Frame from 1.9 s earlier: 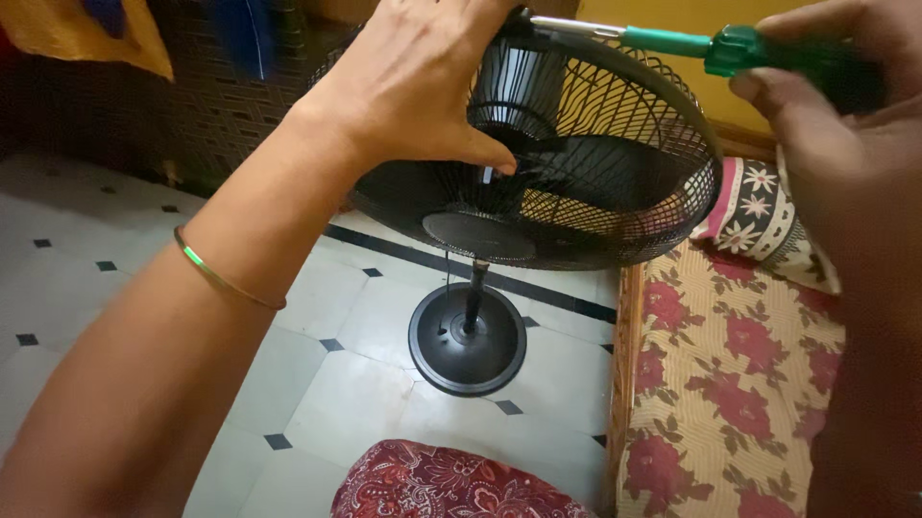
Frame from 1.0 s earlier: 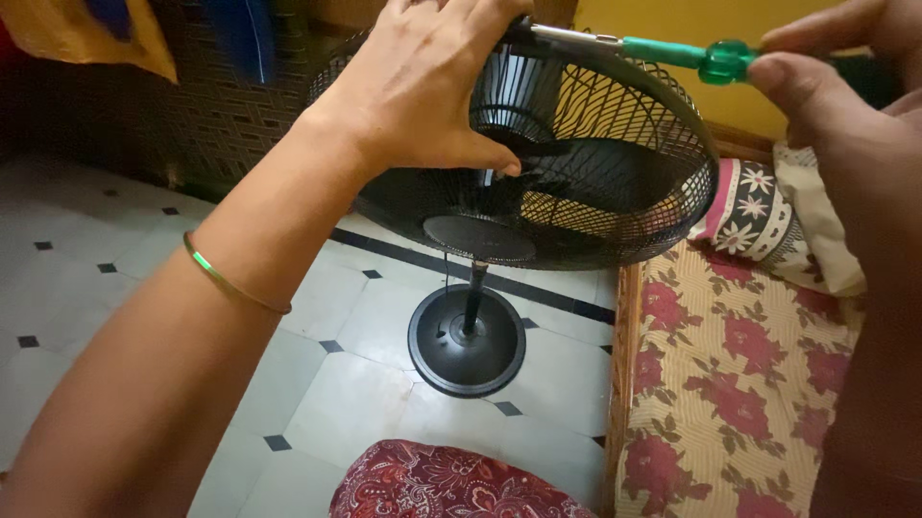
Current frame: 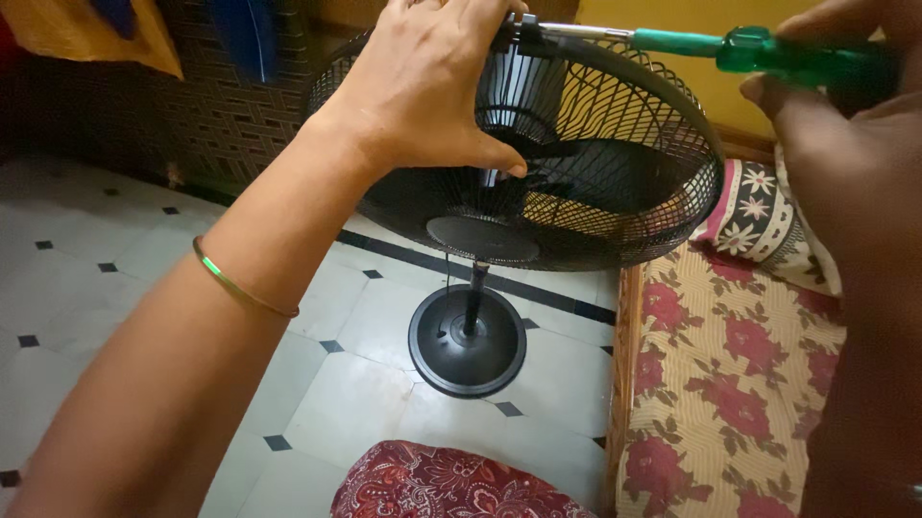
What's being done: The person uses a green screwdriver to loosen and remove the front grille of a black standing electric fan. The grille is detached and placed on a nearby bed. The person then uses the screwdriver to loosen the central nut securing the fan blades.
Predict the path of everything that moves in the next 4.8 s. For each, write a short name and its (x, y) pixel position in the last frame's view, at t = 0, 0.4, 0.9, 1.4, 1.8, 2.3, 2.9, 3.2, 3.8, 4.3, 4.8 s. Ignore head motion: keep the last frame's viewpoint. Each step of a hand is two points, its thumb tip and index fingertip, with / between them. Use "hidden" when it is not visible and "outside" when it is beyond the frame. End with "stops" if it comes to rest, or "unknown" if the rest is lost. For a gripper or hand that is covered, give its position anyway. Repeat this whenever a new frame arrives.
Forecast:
green screwdriver: (735, 50) (724, 72) (736, 58) (724, 86) (730, 68) (703, 100) (769, 109) (671, 137) (758, 74) (696, 81) (704, 52)
black grille retaining ring: (579, 52) (579, 52) (579, 52) (579, 52) (579, 52) (579, 52) (579, 52) (579, 52) (538, 40) (528, 50) (525, 38)
left hand: (512, 159)/(515, 12) (514, 159)/(517, 12) (518, 162)/(522, 8) (517, 162)/(522, 11) (515, 163)/(519, 10) (514, 162)/(518, 13) (517, 159)/(520, 11) (538, 154)/outside (363, 243)/(393, 243) (383, 221)/(408, 189) (386, 229)/(409, 200)
right hand: (773, 96)/(791, 78) (790, 53)/(777, 70) (786, 88)/(795, 83) (771, 93)/(766, 97) (778, 83)/(797, 56) (698, 114)/(736, 79) (668, 189)/(734, 90) (610, 187)/(691, 70) (686, 105)/(704, 78) (646, 101)/(683, 73) (650, 83)/(678, 63)

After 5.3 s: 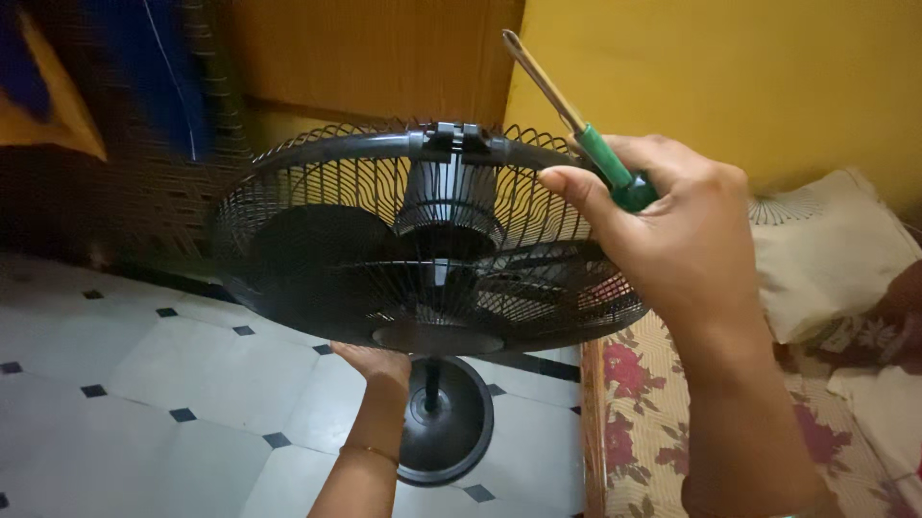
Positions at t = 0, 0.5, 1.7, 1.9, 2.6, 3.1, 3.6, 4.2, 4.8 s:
green screwdriver: (605, 158) (579, 159) (507, 134) (521, 123) (493, 148) (598, 130) (661, 168) (708, 194) (680, 204)
black grille retaining ring: (457, 144) (453, 139) (436, 140) (436, 154) (427, 148) (465, 139) (467, 130) (467, 134) (437, 126)
right hand: (548, 183)/(583, 150) (521, 162)/(567, 136) (460, 155)/(518, 122) (464, 154)/(531, 152) (441, 160)/(509, 150) (545, 181)/(581, 112) (624, 186)/(630, 171) (646, 232)/(640, 196) (672, 220)/(648, 224)

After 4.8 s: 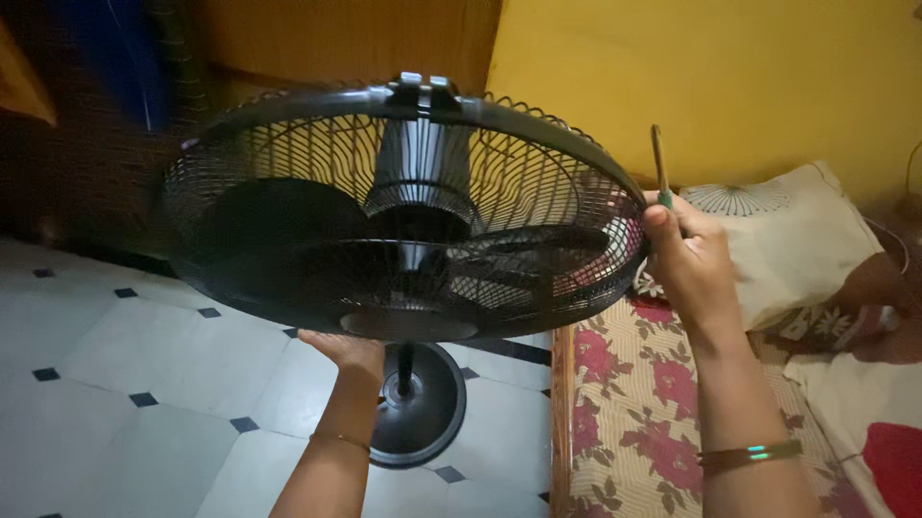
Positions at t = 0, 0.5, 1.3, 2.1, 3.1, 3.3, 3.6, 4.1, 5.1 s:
green screwdriver: (664, 196) (663, 260) (620, 203) (610, 210) (637, 137) (544, 187) (489, 199) (434, 207) (524, 175)
black front fan grille: (411, 288) (411, 284) (407, 300) (415, 295) (369, 329) (346, 336) (341, 338) (326, 341) (363, 340)
black standing fan: (416, 230) (419, 227) (419, 241) (427, 239) (382, 268) (365, 274) (364, 270) (355, 283) (370, 281)
black grille retaining ring: (425, 101) (436, 99) (459, 99) (454, 108) (387, 100) (341, 110) (307, 104) (244, 124) (316, 151)
left hand: (296, 317)/(323, 277) (326, 310)/(347, 284) (392, 320)/(397, 302) (246, 310)/(248, 276) (395, 112)/(346, 62) (324, 104)/(303, 66) (265, 69)/(277, 60) (183, 80)/(239, 79) (338, 259)/(313, 85)
right hand: (656, 210)/(632, 215) (645, 241)/(638, 251) (529, 259)/(583, 116) (532, 259)/(592, 131) (653, 215)/(656, 126) (569, 233)/(573, 159) (523, 247)/(524, 176) (469, 248)/(469, 183) (652, 119)/(658, 224)

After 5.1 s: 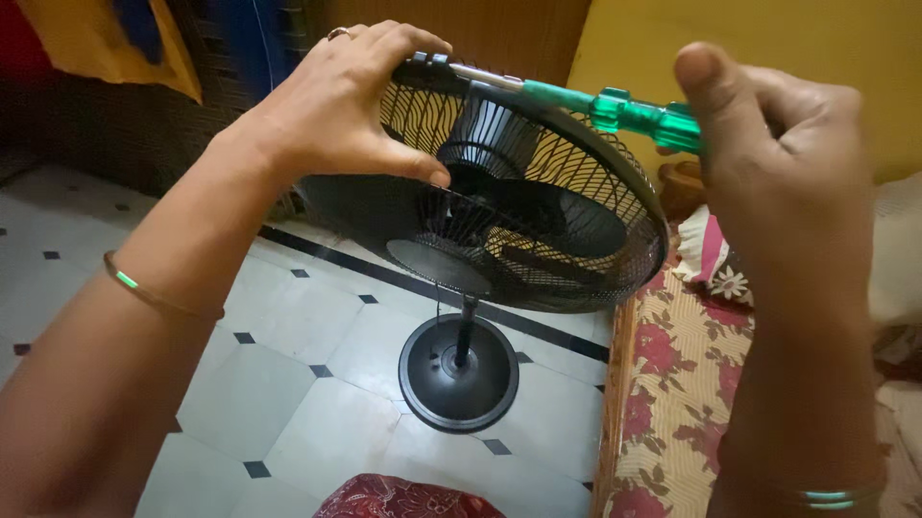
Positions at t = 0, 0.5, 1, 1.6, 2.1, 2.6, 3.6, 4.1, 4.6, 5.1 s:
green screwdriver: (598, 107) (604, 102) (615, 90) (615, 94) (609, 106) (594, 131) (605, 132) (609, 117) (594, 131) (633, 105)
left hand: (440, 187)/(439, 49) (441, 185)/(439, 50) (446, 182)/(444, 51) (450, 179)/(446, 49) (452, 178)/(446, 48) (457, 179)/(448, 50) (466, 182)/(458, 54) stops
right hand: (701, 54)/(707, 151) (641, 120)/(668, 106) (670, 82)/(696, 69) (643, 107)/(673, 91) (641, 113)/(665, 109) (639, 127)/(634, 140) (645, 117)/(637, 124) (642, 126)/(644, 110) (597, 161)/(635, 98) (754, 43)/(724, 76)

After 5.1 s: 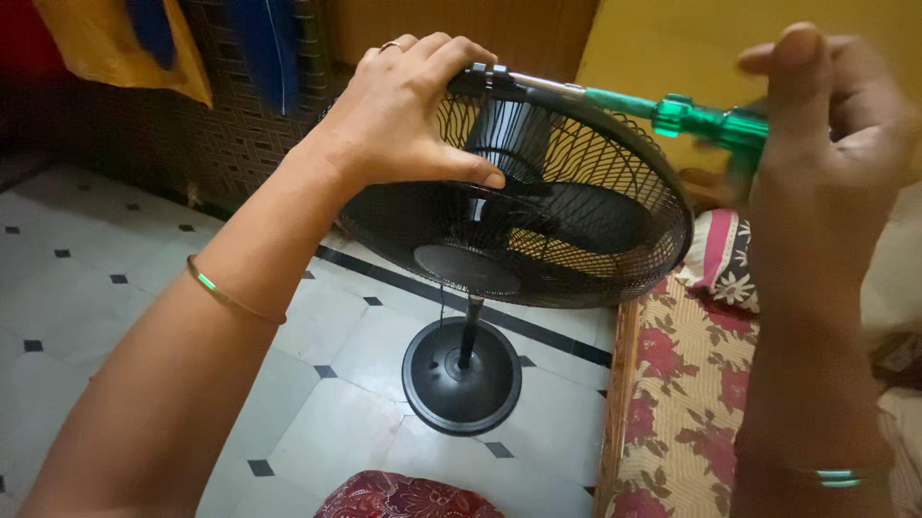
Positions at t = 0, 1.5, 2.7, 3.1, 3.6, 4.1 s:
green screwdriver: (658, 112) (695, 117) (633, 83) (622, 72) (621, 87) (634, 87)
black front fan grille: (483, 253) (483, 253) (477, 243) (468, 242) (466, 249) (464, 250)
left hand: (493, 185)/(485, 61) (493, 182)/(484, 66) (390, 286)/(422, 275) (411, 274)/(431, 260) (457, 280)/(460, 269) (434, 275)/(450, 260)
right hand: (779, 55)/(746, 86) (707, 149)/(722, 117) (599, 115)/(638, 103) (584, 102)/(617, 96) (585, 114)/(620, 104) (596, 114)/(620, 112)

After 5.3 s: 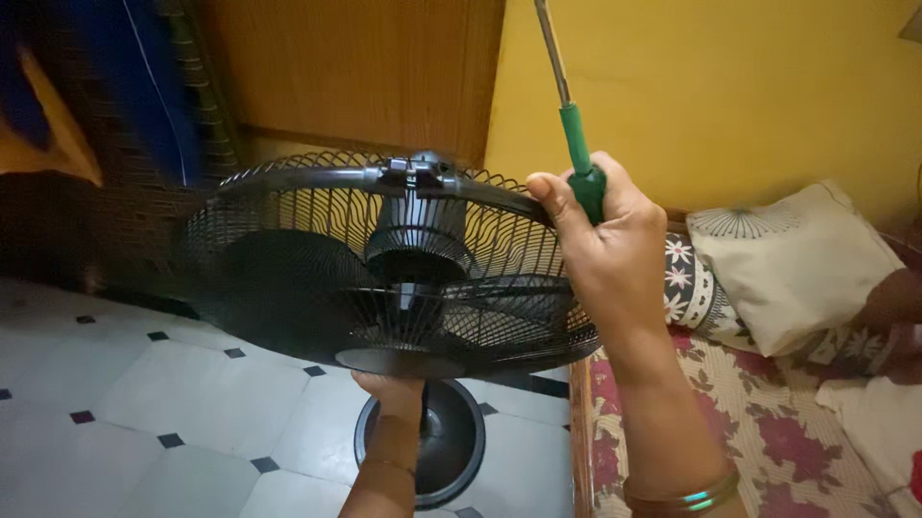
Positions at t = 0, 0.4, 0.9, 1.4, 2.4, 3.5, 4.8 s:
green screwdriver: (575, 138) (498, 154) (400, 134) (414, 116) (341, 289) (356, 310) (661, 328)
black front fan grille: (399, 325) (396, 319) (410, 325) (414, 320) (403, 351) (412, 382) (520, 452)
black grille retaining ring: (411, 177) (391, 163) (381, 173) (367, 167) (407, 138) stops
left hand: (354, 343)/(370, 312) (359, 345)/(376, 322) (334, 347)/(360, 314) (335, 354)/(358, 319) (368, 359)/(377, 333) (372, 397)/(350, 378) (374, 508)/(389, 465)
right hand: (530, 178)/(544, 184) (469, 200)/(498, 148) (385, 183)/(432, 157) (399, 156)/(461, 163) (383, 303)/(393, 244) (381, 341)/(431, 312) (628, 339)/(638, 343)

